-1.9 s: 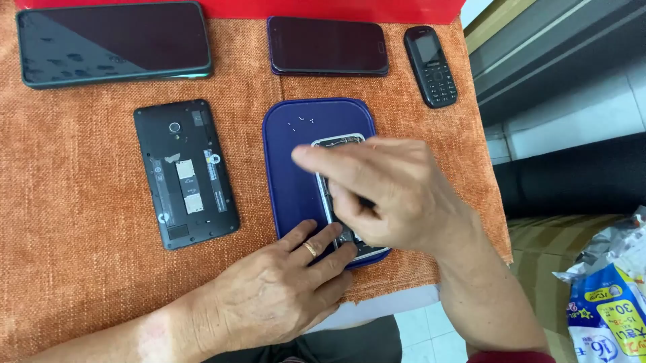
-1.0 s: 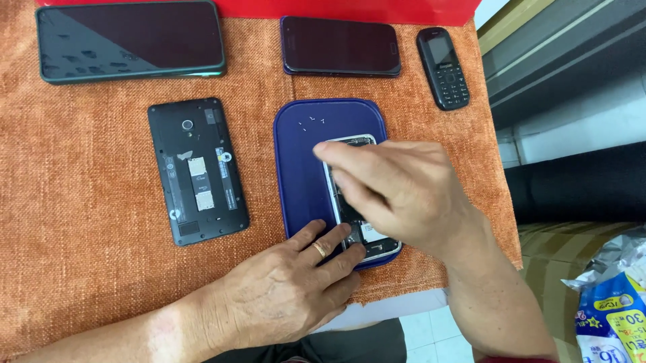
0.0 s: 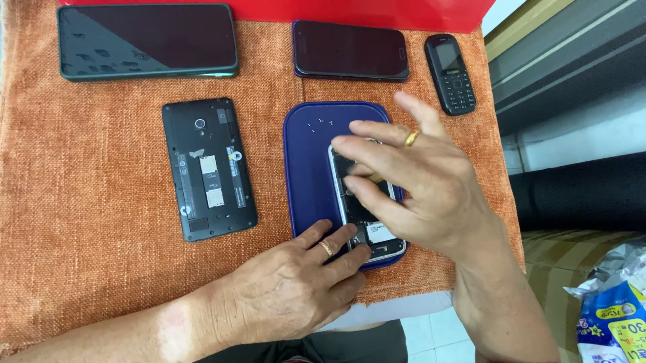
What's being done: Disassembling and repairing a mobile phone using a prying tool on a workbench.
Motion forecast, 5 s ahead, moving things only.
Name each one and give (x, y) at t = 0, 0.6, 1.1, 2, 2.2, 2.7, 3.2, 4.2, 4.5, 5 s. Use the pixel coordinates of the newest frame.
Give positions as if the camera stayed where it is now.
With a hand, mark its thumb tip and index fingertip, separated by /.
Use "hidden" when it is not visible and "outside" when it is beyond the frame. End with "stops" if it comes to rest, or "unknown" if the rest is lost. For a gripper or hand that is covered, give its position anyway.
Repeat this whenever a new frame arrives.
gold-handled precision screwdriver: (371, 177) (370, 174) (365, 181) (365, 176) (366, 175) (368, 173) (367, 174) (355, 185) (351, 189) (372, 177)
right hand: (349, 170)/(342, 149) (349, 170)/(341, 139) (364, 178)/(331, 152) (362, 177)/(333, 140) (364, 173)/(336, 139) (362, 173)/(339, 135) (361, 174)/(336, 137) (344, 165)/(336, 155) (355, 157)/(336, 158) (346, 168)/(340, 147)

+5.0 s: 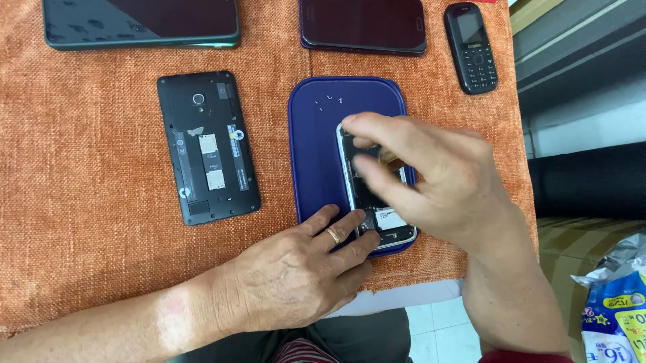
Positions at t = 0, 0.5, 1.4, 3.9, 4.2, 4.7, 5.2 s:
gold-handled precision screwdriver: (386, 161) (387, 160) (403, 122) (431, 169) (401, 206) (388, 201) (385, 202)
left hand: (363, 285)/(367, 262) (364, 287)/(367, 264) (375, 281)/(377, 252) unknown
right hand: (357, 150)/(351, 128) (375, 142)/(354, 127) (390, 107)/(394, 76) (425, 133)/(412, 101) (401, 166)/(371, 160) (398, 170)/(370, 169) (393, 170)/(369, 170)

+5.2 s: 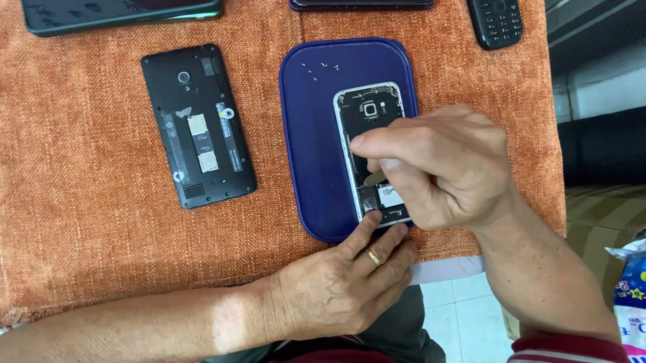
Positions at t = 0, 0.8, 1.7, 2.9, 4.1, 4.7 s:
left hand: (394, 293)/(409, 272) (395, 294)/(409, 274) (405, 291)/(421, 283) (396, 314)/(415, 283) (403, 287)/(409, 263) (403, 285)/(407, 264)
right hand: (386, 140)/(360, 141) (381, 142)/(355, 152) (374, 167)/(328, 177) (351, 185)/(328, 188) (349, 176)/(325, 169) (365, 168)/(347, 175)

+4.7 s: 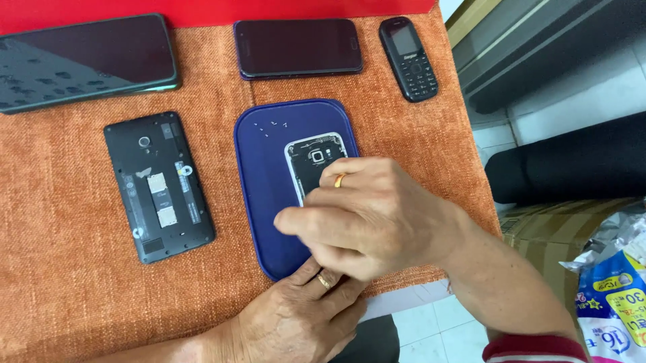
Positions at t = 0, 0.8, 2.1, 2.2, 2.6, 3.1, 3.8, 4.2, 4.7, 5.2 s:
left hand: (360, 319)/(363, 298) (355, 314)/(364, 298) (352, 321)/(367, 301) (350, 317)/(368, 297) (350, 318)/(368, 300) (352, 319)/(367, 301) (356, 329)/(382, 305) (362, 317)/(377, 298) (353, 327)/(359, 312) outside/(374, 313)
right hand: (303, 214)/(285, 223) (305, 204)/(290, 212) (304, 208)/(281, 227) (303, 216)/(277, 235) (294, 218)/(273, 225) (299, 202)/(273, 212) (296, 220)/(273, 215) (299, 207)/(274, 212) stops

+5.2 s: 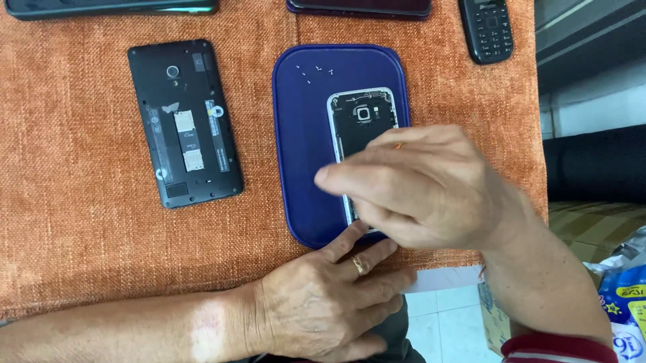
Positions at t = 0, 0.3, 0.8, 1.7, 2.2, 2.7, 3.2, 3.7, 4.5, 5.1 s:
left hand: (386, 345)/(401, 293) (378, 341)/(392, 300) (378, 327)/(395, 302) (377, 301)/(393, 286) (377, 299)/(393, 283) (378, 300)/(390, 286) (379, 298)/(389, 287) (350, 343)/(393, 302) (364, 281)/(362, 248) (371, 280)/(369, 255)
right hand: (345, 168)/(328, 171) (359, 171)/(326, 184) (352, 160)/(335, 164) (370, 166)/(331, 179) (368, 178)/(330, 188) (368, 155)/(339, 165) (370, 161)/(342, 166) (374, 146)/(335, 151) (365, 150)/(336, 162) (362, 155)/(334, 174)

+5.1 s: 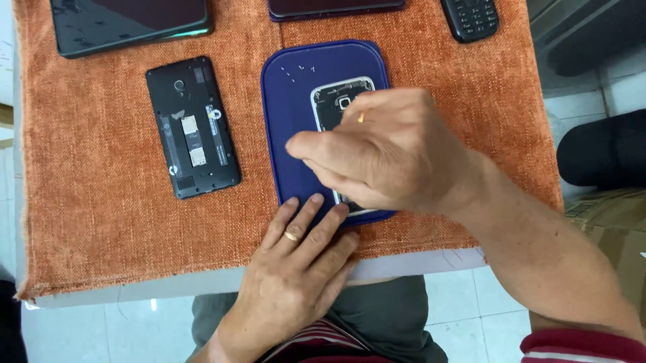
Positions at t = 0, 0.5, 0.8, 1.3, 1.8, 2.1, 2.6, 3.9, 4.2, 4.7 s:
gold-handled precision screwdriver: hidden (360, 165) (354, 156) (333, 164) (335, 161) (323, 172) (322, 164) (346, 154) hidden hidden
left hand: (358, 258)/(355, 233) (360, 259)/(356, 237) (361, 258)/(354, 237) (360, 261)/(351, 241) (364, 262)/(353, 241) (359, 269)/(362, 239) (418, 263)/(448, 250) (361, 268)/(350, 218) stops
right hand: (321, 132)/(292, 149) (330, 135)/(289, 141) (318, 123)/(291, 128) (334, 132)/(294, 132) (327, 117)/(301, 121) (336, 137)/(297, 149) (337, 131)/(296, 139) (330, 122)/(344, 160) (314, 144)/(310, 157) (322, 147)/(297, 173)

